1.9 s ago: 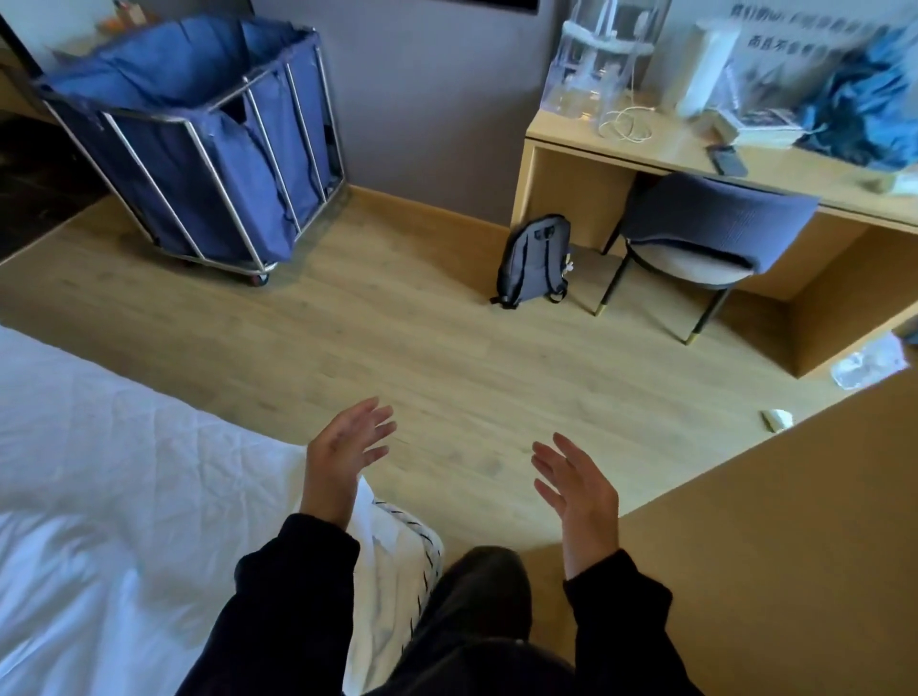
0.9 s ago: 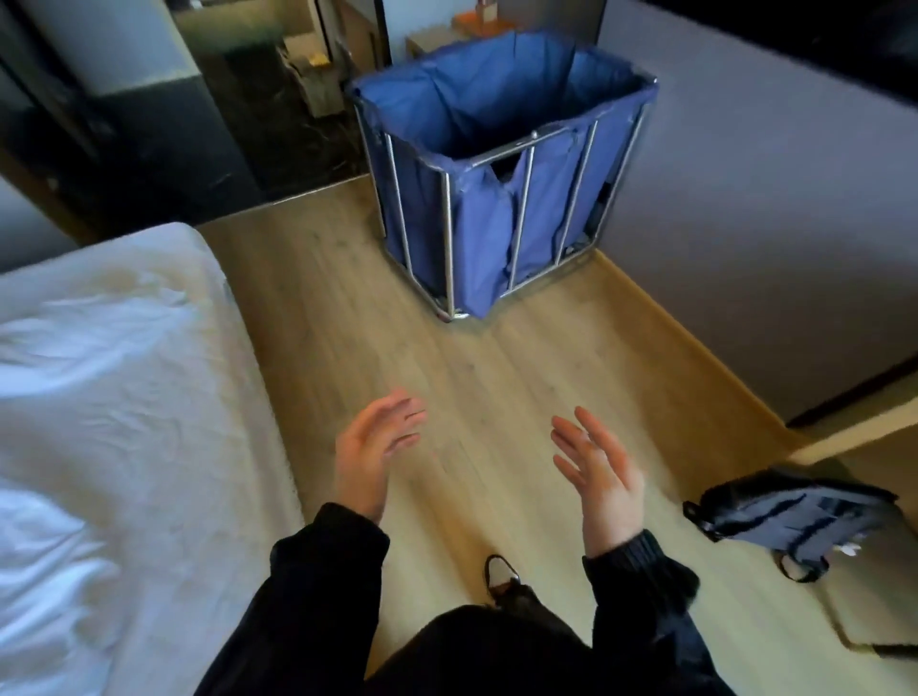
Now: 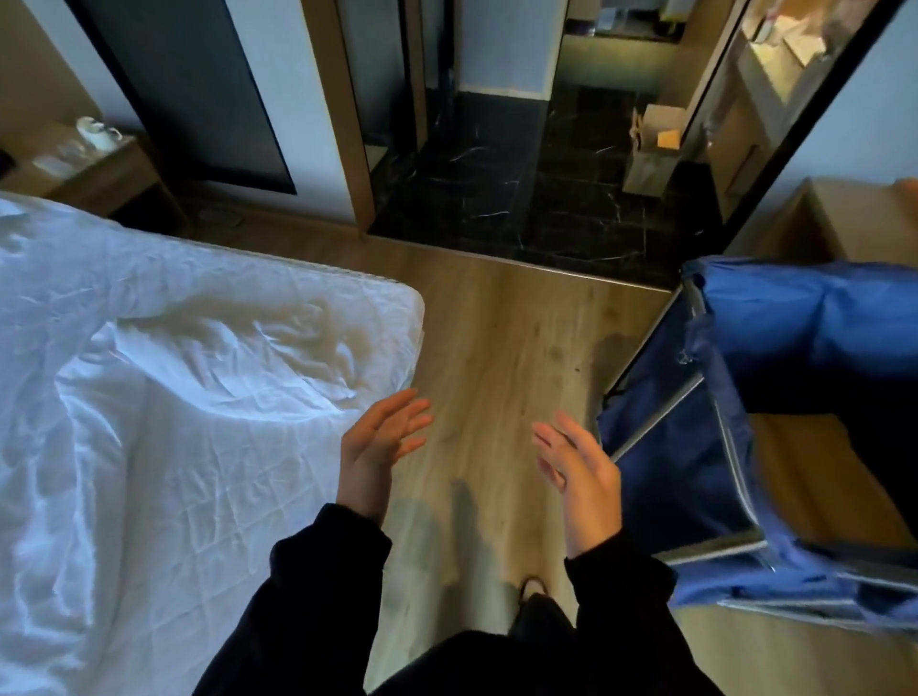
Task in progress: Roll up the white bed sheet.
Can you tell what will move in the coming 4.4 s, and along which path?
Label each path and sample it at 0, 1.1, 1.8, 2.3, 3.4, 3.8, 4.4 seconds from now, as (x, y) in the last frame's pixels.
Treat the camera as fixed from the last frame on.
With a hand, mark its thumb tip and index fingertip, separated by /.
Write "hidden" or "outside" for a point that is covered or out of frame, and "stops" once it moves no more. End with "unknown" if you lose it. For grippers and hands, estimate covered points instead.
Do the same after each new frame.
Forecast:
white bed sheet: (86, 445) (86, 445) (86, 445) (86, 445) (86, 445) (105, 471) (119, 423)
left hand: (408, 415)/(417, 395) (395, 103)/(392, 104) (290, 81)/(278, 97) (215, 112)/(206, 130) (212, 358)/(205, 382) (217, 342)/(210, 376) (238, 280)/(259, 291)
right hand: (548, 437)/(552, 412) (469, 96)/(463, 95) (303, 67)/(295, 72) (200, 89)/(193, 96) (180, 347)/(158, 367) (207, 306)/(220, 304) (206, 272)/(187, 284)

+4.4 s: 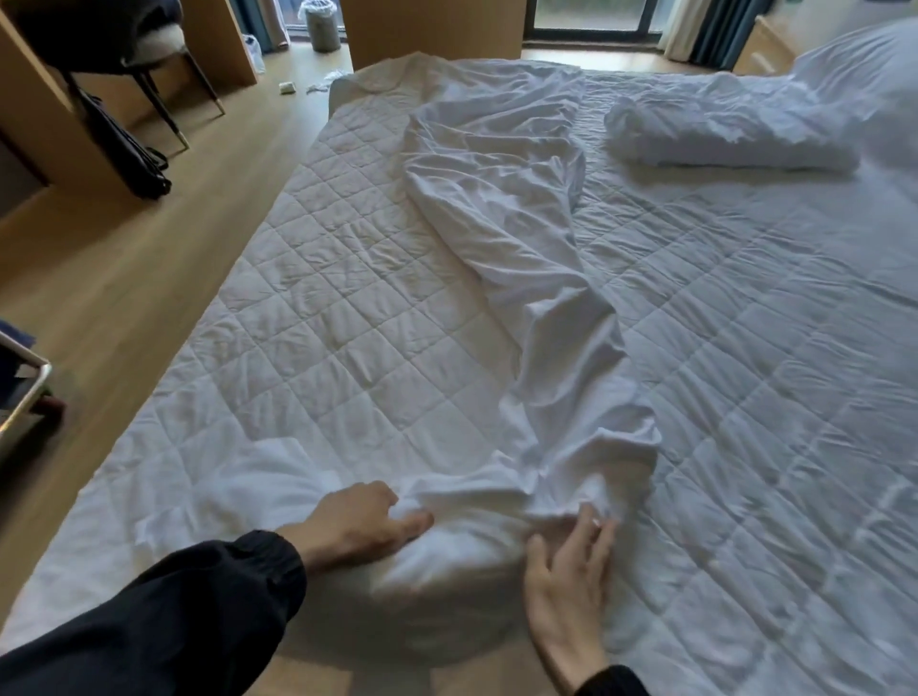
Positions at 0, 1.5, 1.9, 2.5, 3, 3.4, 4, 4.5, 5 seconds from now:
white bed sheet: (552, 323) (336, 455) (315, 482) (401, 505) (417, 486) (414, 516) (439, 541) (585, 502) (667, 460)
left hand: (434, 513)/(394, 521) (173, 665)/(175, 656) (203, 666)/(201, 654) outside (388, 692)/(366, 605) outside/(373, 636) (434, 694)/(402, 627) (590, 678)/(558, 581) (768, 639)/(783, 561)
right hand: (536, 527)/(580, 504) outside (297, 679)/(349, 652) outside/(518, 677) outside outside outside outside outside

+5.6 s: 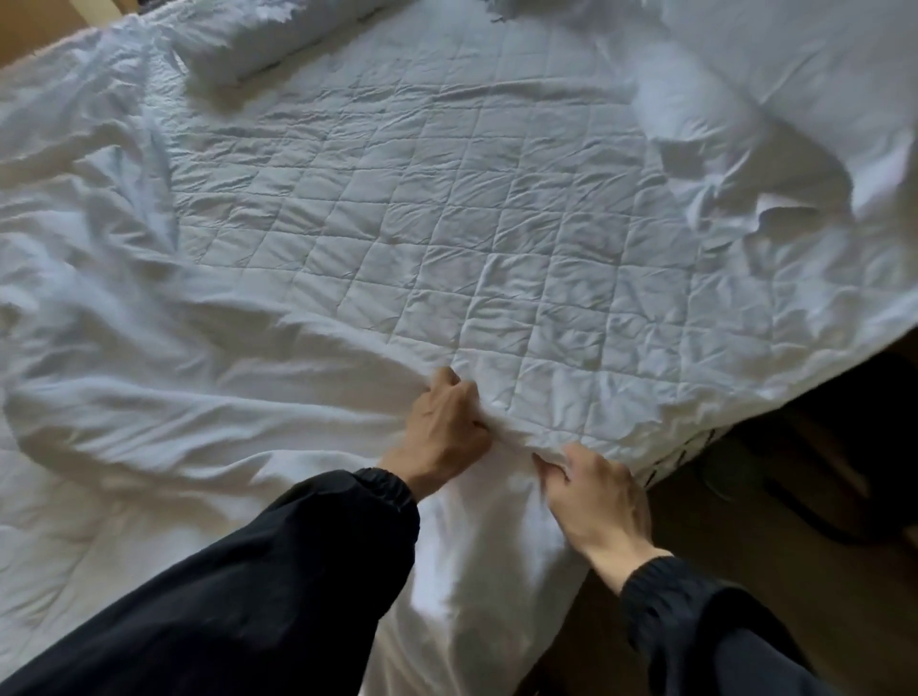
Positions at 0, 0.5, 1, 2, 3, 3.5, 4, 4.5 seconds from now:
white bed sheet: (179, 366) (234, 347) (269, 395) (92, 488) (97, 567) (132, 566) (112, 549) (90, 545)
left hand: (471, 423)/(470, 413) (519, 445)/(530, 375) (337, 517)/(318, 465) outside outside outside outside outside
right hand: (543, 448)/(561, 472) (643, 460)/(652, 427) (386, 564)/(399, 510) outside outside (372, 599)/(425, 541) (378, 569)/(413, 560) (386, 588)/(406, 546)

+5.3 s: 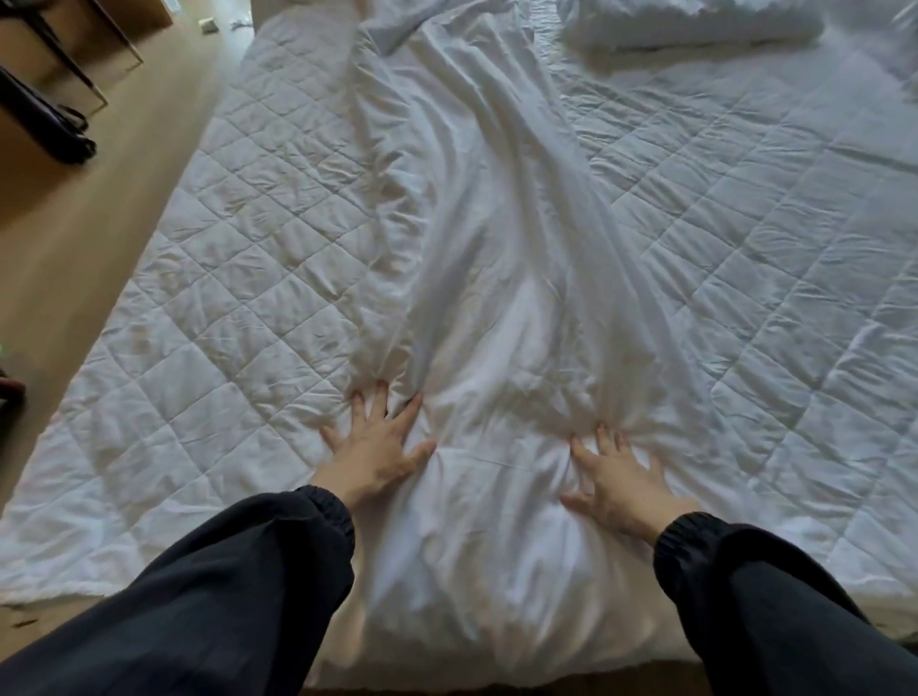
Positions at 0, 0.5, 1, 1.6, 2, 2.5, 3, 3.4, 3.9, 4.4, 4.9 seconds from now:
white bed sheet: (509, 273) (519, 339) (529, 399) (506, 358) (514, 306) (503, 91) outside outside outside outside (514, 66)
left hand: (435, 436)/(419, 387) (407, 488)/(390, 440) (376, 592)/(345, 530) (329, 648)/(327, 649) (198, 586)/(208, 624) outside unknown
right hand: (561, 487)/(570, 424) (587, 520)/(599, 470) (662, 592)/(743, 566) (715, 615)/(724, 639) outside outside outside outside outside outside (748, 106)/(751, 104)

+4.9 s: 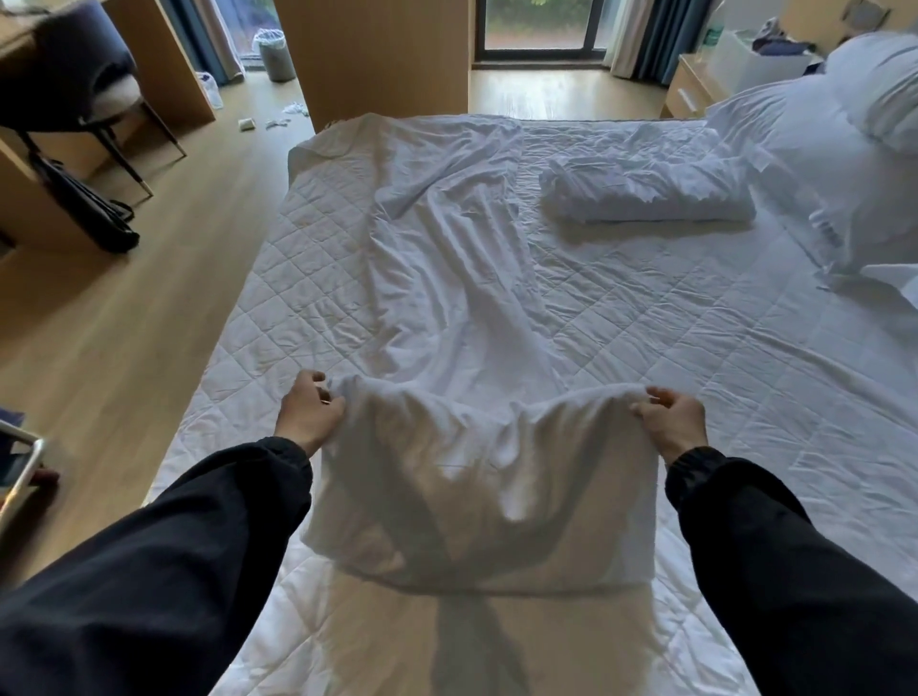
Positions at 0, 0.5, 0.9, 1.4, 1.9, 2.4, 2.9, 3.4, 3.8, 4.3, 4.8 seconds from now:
white bed sheet: (473, 366) (466, 363) (467, 385) (462, 396) (472, 409) (471, 416) (446, 528) (430, 495) (451, 386) (454, 397) (451, 414)
left hand: (344, 400)/(325, 382) (448, 449)/(447, 408) (421, 420)/(417, 388) (424, 439)/(418, 408) (418, 560)/(435, 493) (403, 524)/(436, 504) outside/(399, 687) (354, 570)/(360, 562) (371, 420)/(384, 411) (417, 465)/(410, 424) (417, 487)/(408, 443)
right hand: (630, 413)/(638, 396) (499, 461)/(504, 428) (470, 434)/(479, 405) (470, 454)/(483, 426) (518, 597)/(506, 519) (551, 526)/(540, 532) outside (541, 594)/(527, 598) (539, 421)/(526, 423) (464, 476)/(472, 440) (448, 509)/(461, 465)

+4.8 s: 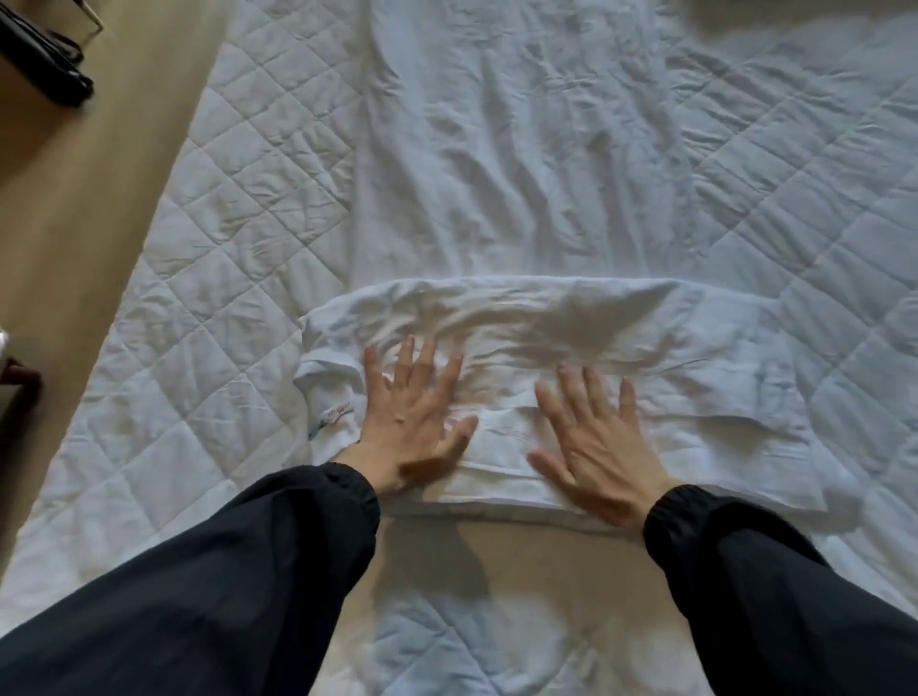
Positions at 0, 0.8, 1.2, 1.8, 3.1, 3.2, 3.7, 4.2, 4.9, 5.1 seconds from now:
white bed sheet: (531, 294) (522, 324) (514, 411) (531, 521) (529, 343) (529, 347) (531, 369) (529, 372) (509, 451) (501, 504)
left hand: (476, 411)/(458, 341) (427, 499)/(470, 426) (390, 609)/(455, 538) outside (472, 419)/(459, 354) (471, 419)/(459, 356) (474, 421)/(460, 355) (453, 530)/(461, 425) (382, 603)/(426, 531) (384, 643)/(428, 568)
right hand: (527, 447)/(542, 377) (577, 494)/(540, 457) (563, 614)/(530, 569) outside (522, 411)/(549, 353) (521, 414)/(546, 355) (521, 429)/(548, 361) (596, 503)/(572, 446) (575, 625)/(546, 597) (570, 677)/(547, 653)

